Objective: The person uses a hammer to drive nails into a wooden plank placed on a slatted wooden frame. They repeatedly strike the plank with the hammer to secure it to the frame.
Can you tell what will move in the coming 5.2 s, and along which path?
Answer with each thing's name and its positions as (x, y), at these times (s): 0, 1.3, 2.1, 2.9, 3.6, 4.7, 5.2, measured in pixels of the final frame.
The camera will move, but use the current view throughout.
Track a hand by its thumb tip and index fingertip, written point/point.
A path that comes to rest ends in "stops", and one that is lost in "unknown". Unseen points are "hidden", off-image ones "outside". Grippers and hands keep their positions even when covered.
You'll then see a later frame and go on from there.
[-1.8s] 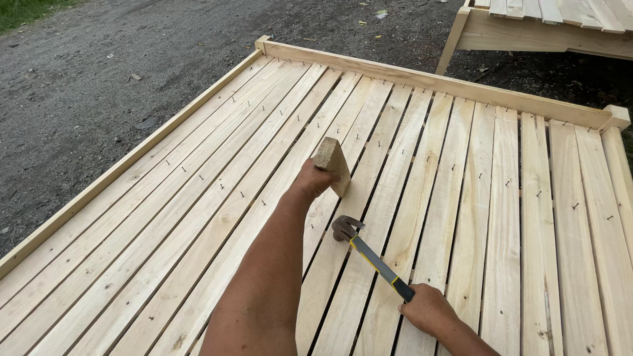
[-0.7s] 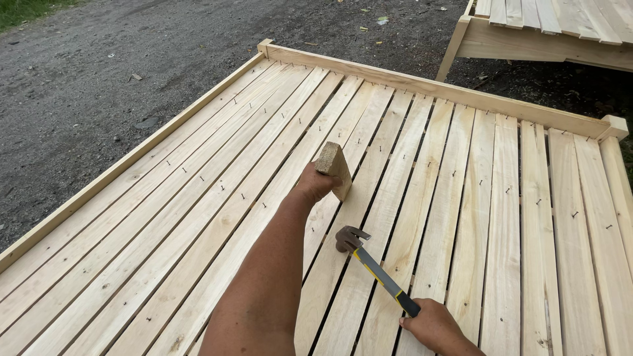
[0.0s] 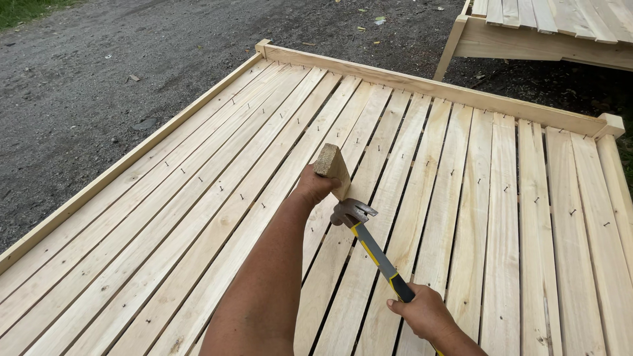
claw hammer with yellow and grey handle: (379, 257) (377, 266) (371, 270) (370, 270) (374, 267) (376, 268) (382, 238)
wedge-shaped wooden block: (334, 172) (338, 174) (325, 167) (345, 130) (301, 161) (334, 168) (324, 167)
left hand: (341, 185)/(334, 170) (348, 188)/(338, 165) (334, 158)/(325, 157) (354, 126)/(338, 120) (308, 161)/(295, 156) (338, 172)/(327, 160) (327, 169)/(318, 159)
right hand: (391, 303)/(402, 305) (395, 316)/(404, 314) (392, 321)/(398, 314) (391, 320)/(398, 316) (393, 316)/(401, 316) (395, 315)/(403, 307) (389, 280)/(401, 288)

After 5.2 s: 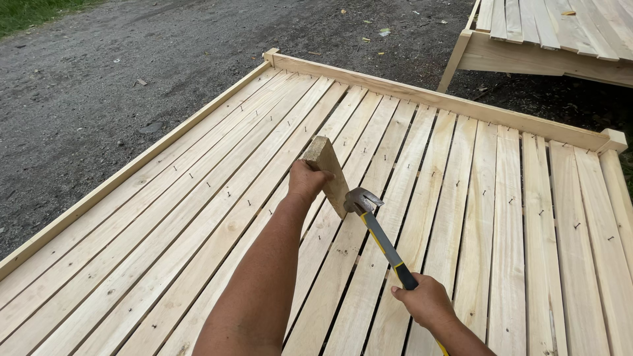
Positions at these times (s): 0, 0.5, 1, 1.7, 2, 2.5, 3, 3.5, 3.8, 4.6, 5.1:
claw hammer with yellow and grey handle: (386, 247) (400, 184) (387, 217) (364, 259) (355, 262) (357, 265) (358, 265) (361, 264) (364, 264) (359, 263) (359, 266)
right hand: (392, 290)/(404, 298) (386, 229)/(401, 238) (385, 261)/(400, 269) (374, 300)/(385, 304) (372, 306)/(381, 306) (374, 309)/(384, 302) (380, 312)/(385, 308) (383, 308)/(390, 306) (381, 308)/(391, 304) (383, 307)/(385, 304) (378, 310)/(386, 305)

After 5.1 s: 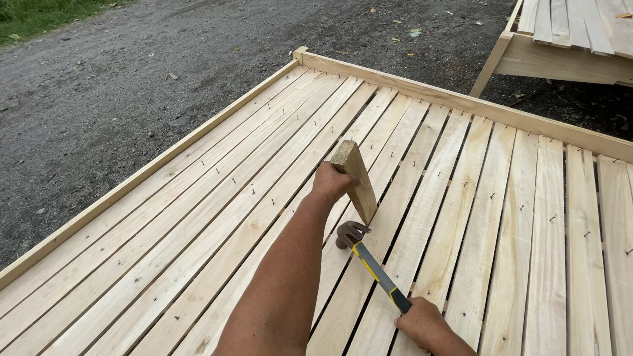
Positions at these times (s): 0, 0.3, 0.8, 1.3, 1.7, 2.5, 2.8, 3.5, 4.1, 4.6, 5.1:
claw hammer with yellow and grey handle: (379, 273) (379, 264) (377, 273) (379, 273) (385, 270) (385, 273) (382, 274) (386, 172) (379, 204) (385, 270) (353, 259)
wedge-shaped wooden block: (356, 180) (356, 179) (381, 183) (318, 156) (309, 169) (345, 174) (338, 173) (335, 175) (338, 185) (337, 175) (339, 177)
left hand: (362, 184)/(343, 170) (359, 184)/(345, 173) (395, 186)/(379, 178) (327, 152)/(309, 149) (316, 163)/(299, 160) (352, 176)/(341, 166) (342, 169)/(333, 159) (340, 173)/(331, 163) (341, 178)/(332, 169) (343, 178)/(333, 169) (345, 181)/(332, 170)
right hand: (396, 321)/(404, 315) (392, 307)/(401, 300) (404, 321)/(404, 316) (404, 321)/(405, 321) (403, 317)/(413, 316) (402, 318)/(410, 313) (397, 320)/(408, 315) (375, 219)/(390, 225) (379, 244)/(395, 254) (390, 311)/(405, 317) (369, 299)/(378, 296)

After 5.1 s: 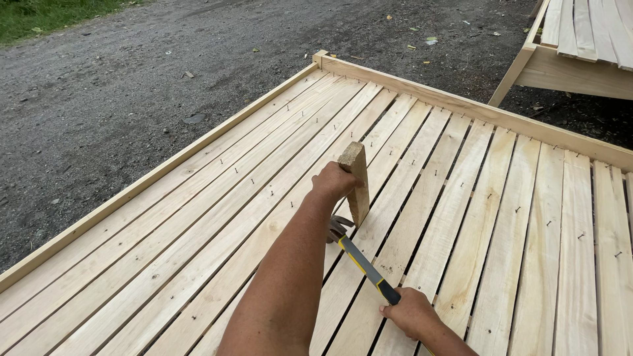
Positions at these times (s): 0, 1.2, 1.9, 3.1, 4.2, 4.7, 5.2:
claw hammer with yellow and grey handle: (365, 266) (366, 270) (378, 234) (376, 267) (392, 190) (380, 262) (376, 257)
wedge-shaped wooden block: (356, 182) (353, 179) (290, 195) (299, 191) (310, 188) (302, 189) (287, 189)
left hand: (363, 186)/(349, 174) (364, 172)/(351, 170) (300, 192)/(292, 183) (309, 194)/(297, 183) (317, 185)/(313, 174) (308, 184)/(300, 174) (291, 181)/(279, 176)
right hand: (381, 308)/(390, 305) (386, 313)/(390, 310) (383, 275)/(399, 286) (387, 310)/(399, 313) (389, 246)/(405, 260) (390, 311)/(403, 319) (391, 306)/(402, 310)

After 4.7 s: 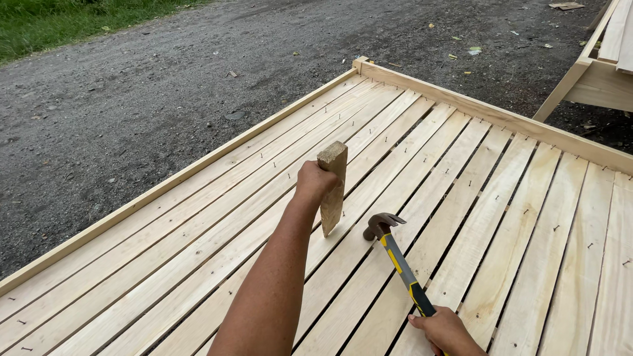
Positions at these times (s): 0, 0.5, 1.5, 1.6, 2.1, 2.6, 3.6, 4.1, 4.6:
claw hammer with yellow and grey handle: (404, 268) (400, 263) (403, 268) (402, 267) (399, 268) (402, 205) (385, 226) (374, 227) (386, 251)
wedge-shaped wooden block: (333, 188) (319, 186) (338, 201) (341, 201) (329, 212) (332, 210) (327, 218) (331, 218) (334, 218)
left hand: (339, 183)/(332, 174) (323, 180)/(312, 174) (345, 199)/(331, 192) (349, 203)/(335, 194) (336, 212)/(322, 200) (337, 211)/(327, 199) (330, 223)/(319, 212) (336, 225)/(323, 211) (338, 222)/(324, 211)
right hand: (409, 317)/(423, 327) (411, 313)/(423, 318) (409, 319)/(420, 328) (408, 319)/(419, 328) (406, 320)/(420, 327) (390, 263)/(408, 273) (384, 267)/(397, 276) (381, 265)/(392, 269) (396, 292)/(405, 297)

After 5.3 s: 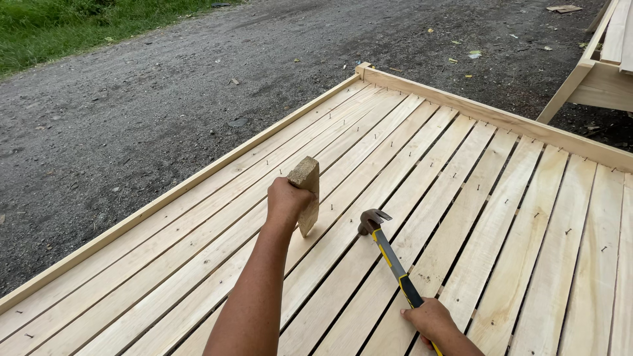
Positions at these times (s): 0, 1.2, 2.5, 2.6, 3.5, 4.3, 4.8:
claw hammer with yellow and grey handle: (395, 264) (392, 259) (390, 250) (392, 252) (376, 258) (336, 279) (313, 276)
wedge-shaped wooden block: (307, 195) (333, 186) (320, 190) (318, 191) (305, 196) (202, 244) (189, 249)
left hand: (315, 196)/(303, 188) (340, 196)/(333, 184) (326, 192)/(318, 183) (324, 195)/(314, 185) (310, 203)/(299, 194) (207, 246)/(193, 233) (195, 246)/(178, 240)
right hand: (403, 314)/(413, 318) (397, 302)/(409, 309) (400, 292)/(410, 291) (400, 296)/(411, 300) (385, 305)/(397, 309) (363, 321)/(377, 321) (333, 319)/(349, 318)

